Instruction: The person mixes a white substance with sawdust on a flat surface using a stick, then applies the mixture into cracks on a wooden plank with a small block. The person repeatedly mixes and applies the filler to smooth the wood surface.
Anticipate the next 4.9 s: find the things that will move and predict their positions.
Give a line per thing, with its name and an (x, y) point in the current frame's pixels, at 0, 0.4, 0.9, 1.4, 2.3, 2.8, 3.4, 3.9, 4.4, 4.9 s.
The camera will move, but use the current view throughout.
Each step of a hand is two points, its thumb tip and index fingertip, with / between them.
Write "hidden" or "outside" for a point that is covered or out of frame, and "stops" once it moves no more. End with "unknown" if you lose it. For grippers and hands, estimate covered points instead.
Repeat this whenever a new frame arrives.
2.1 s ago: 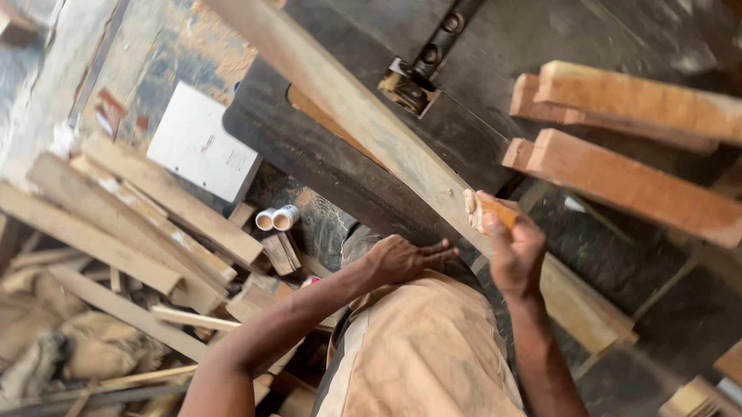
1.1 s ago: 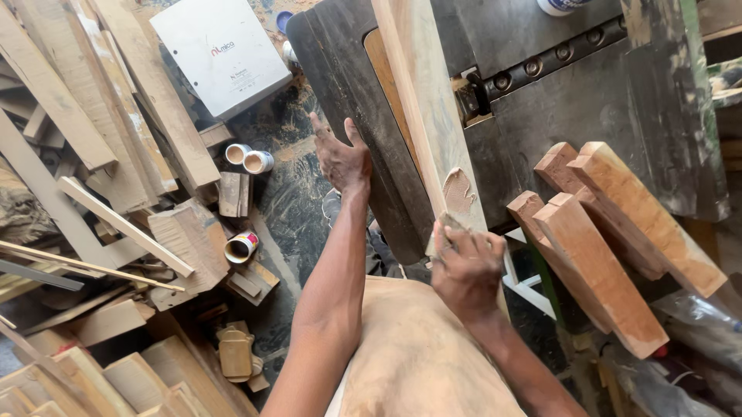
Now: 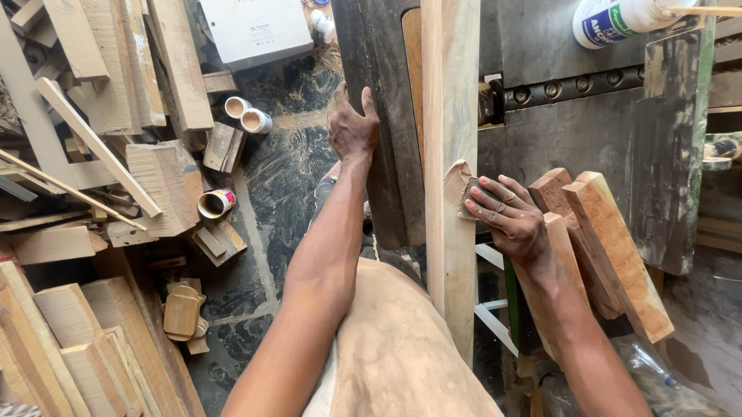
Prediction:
small orange-brown scraper block: (471, 199) (485, 224) (482, 160) (474, 223) (466, 219) (458, 177) (471, 205) (495, 242) (495, 197) (480, 239)
left hand: (364, 90)/(339, 82) (367, 88)/(340, 81) (368, 82)/(343, 75) (370, 84)/(344, 77) (373, 82)/(348, 78) (373, 80)/(348, 75) (377, 78)/(352, 76) (376, 78)/(352, 78) (377, 79)/(356, 79) (378, 79)/(360, 81)
right hand: (482, 208)/(465, 201) (487, 238)/(473, 231) (486, 157)/(477, 147) (491, 220)/(470, 212) (482, 217)/(459, 208) (467, 177)/(451, 169) (480, 212)/(465, 193) (497, 241)/(491, 236) (506, 196)/(489, 187) (494, 234)/(482, 230)

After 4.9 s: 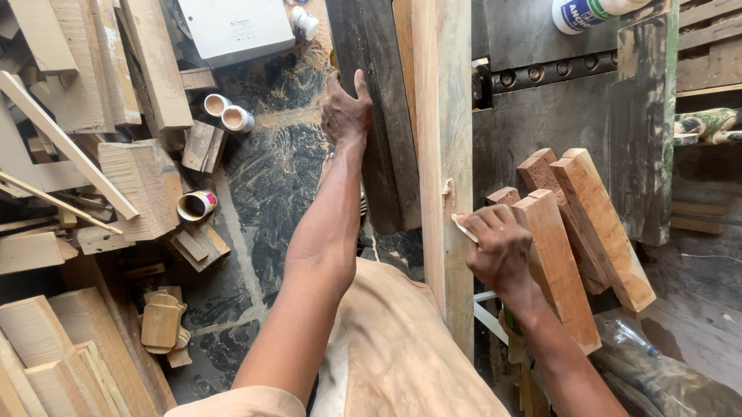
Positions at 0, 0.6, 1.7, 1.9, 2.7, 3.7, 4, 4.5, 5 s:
small orange-brown scraper block: (465, 228) (454, 187) (479, 99) (464, 107) (474, 38) (458, 128) (458, 105) (452, 98) (450, 53)
left hand: (357, 74)/(336, 75) (357, 78)/(337, 79) (359, 69)/(334, 75) (356, 62)/(332, 64) (354, 45)/(334, 47) (356, 47)/(342, 49) (353, 45)/(342, 47) (353, 47)/(336, 48) (352, 52)/(339, 51)
right hand: (478, 223)/(466, 219) (458, 180)/(448, 177) (484, 101)/(470, 81) (463, 108)/(455, 94) (489, 32)/(470, 21) (473, 126)/(454, 114) (474, 96)/(453, 98) (464, 86)/(447, 87) (465, 59)/(443, 54)

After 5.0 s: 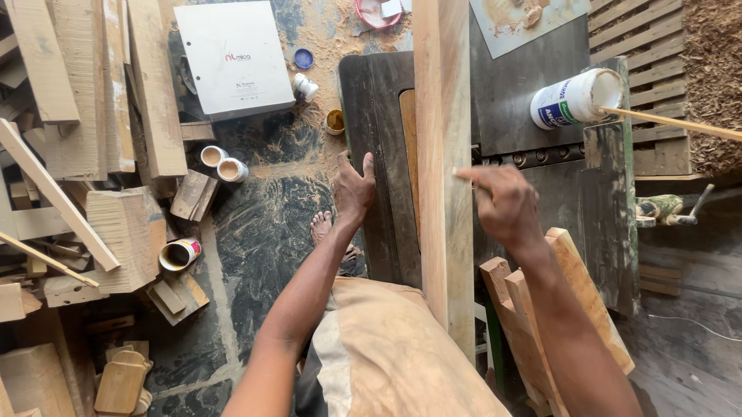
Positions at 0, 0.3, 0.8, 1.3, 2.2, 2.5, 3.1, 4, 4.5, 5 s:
small orange-brown scraper block: (466, 176) (456, 172) (479, 214) (474, 164) (469, 149) (463, 187) (552, 210) (526, 189) outside outside
left hand: (367, 156)/(352, 152) (370, 156)/(352, 151) (369, 156)/(354, 152) (369, 156)/(355, 154) (374, 154)/(357, 150) (371, 152)/(354, 150) (357, 148)/(367, 155) (286, 262)/(291, 262) (246, 127)/(245, 131) (239, 175)/(248, 186)
right hand: (479, 182)/(460, 176) (470, 175)/(455, 159) (484, 217)/(467, 214) (481, 162)/(471, 159) (474, 146)/(467, 148) (469, 184)/(461, 183) (576, 218)/(561, 197) (540, 194)/(531, 175) outside outside

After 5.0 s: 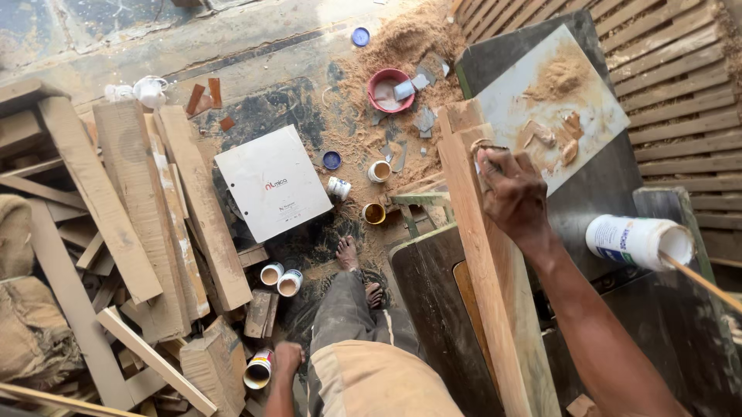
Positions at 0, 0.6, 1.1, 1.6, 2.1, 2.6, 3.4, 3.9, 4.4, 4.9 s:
small orange-brown scraper block: (485, 159) (501, 161) (483, 140) (483, 158) (462, 110) (477, 152) (444, 149) (481, 106) (468, 120) (456, 110)
left hand: (298, 340)/(306, 348) (290, 307)/(290, 306) (283, 262)/(282, 266) (283, 231)/(287, 235) (271, 217)/(275, 226) (287, 223)/(278, 236) (287, 200)/(288, 218) (268, 210)/(269, 226) (283, 221)/(276, 236) (318, 153)/(310, 173)
right hand: (488, 172)/(478, 151) (513, 164)/(495, 154) (485, 131)/(479, 129) (491, 158)/(478, 152) (464, 102)/(455, 101) (485, 150)/(466, 146) (446, 148)/(443, 141) (494, 110)/(474, 95) (483, 117)/(460, 110) (470, 116)/(454, 101)

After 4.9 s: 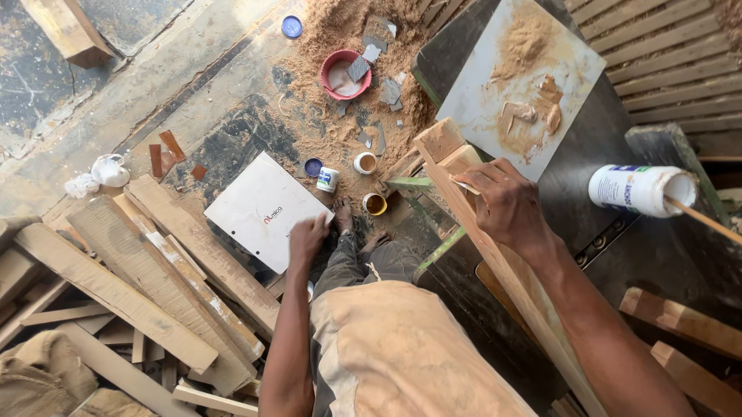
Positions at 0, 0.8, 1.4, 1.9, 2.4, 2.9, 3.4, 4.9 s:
small orange-brown scraper block: (465, 185) outside (577, 395) (569, 341) (559, 320) (559, 318) (546, 327) (517, 382)
long wooden plank with tenon ends: (536, 299) (557, 344) (523, 369) (568, 385) (568, 390) (553, 385) (532, 389) (550, 385)
left hand: (324, 214)/(324, 232) (433, 124)/(414, 128) (354, 128)/(331, 141) (365, 122)/(354, 126) (363, 126)/(366, 122) (348, 123)/(369, 115) (383, 112)/(355, 107) (408, 117)/(385, 124)
right hand: (483, 189)/(460, 176) outside (579, 399)/(579, 385) (563, 349)/(579, 337) (556, 330)/(565, 320) (566, 323)/(562, 311) (548, 334)/(547, 325) (502, 379)/(526, 388)

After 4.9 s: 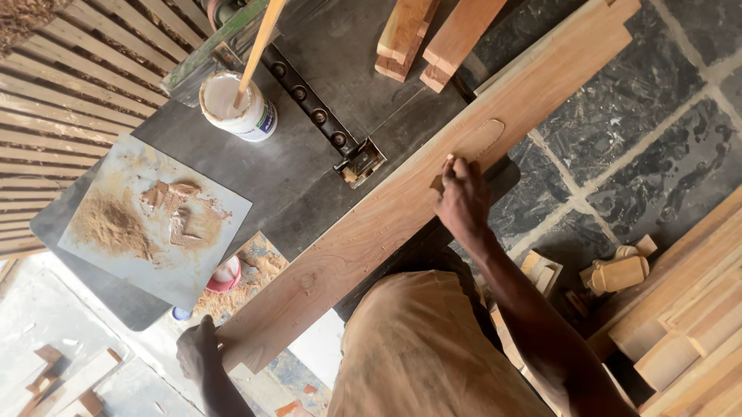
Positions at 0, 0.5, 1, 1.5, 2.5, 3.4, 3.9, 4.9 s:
small orange-brown scraper block: (445, 174) (494, 180) (521, 167) (490, 166) (493, 142) (458, 209) (451, 194) (471, 202)
long wooden plank with tenon ends: (420, 193) (433, 200) (427, 192) stops
left hand: (205, 320)/(218, 333) (204, 314)/(211, 325) (200, 326)/(207, 335) (208, 330)/(216, 337) (205, 322)/(214, 325) (199, 324)/(206, 322) (204, 320)/(205, 320) (211, 316)/(213, 316)
right hand: (444, 189)/(451, 164) (494, 174)/(489, 169) (526, 165)/(525, 164) (499, 169)/(494, 160) (495, 146)/(491, 139) (457, 210)/(452, 202) (452, 214)/(445, 191) (480, 196)/(473, 194)

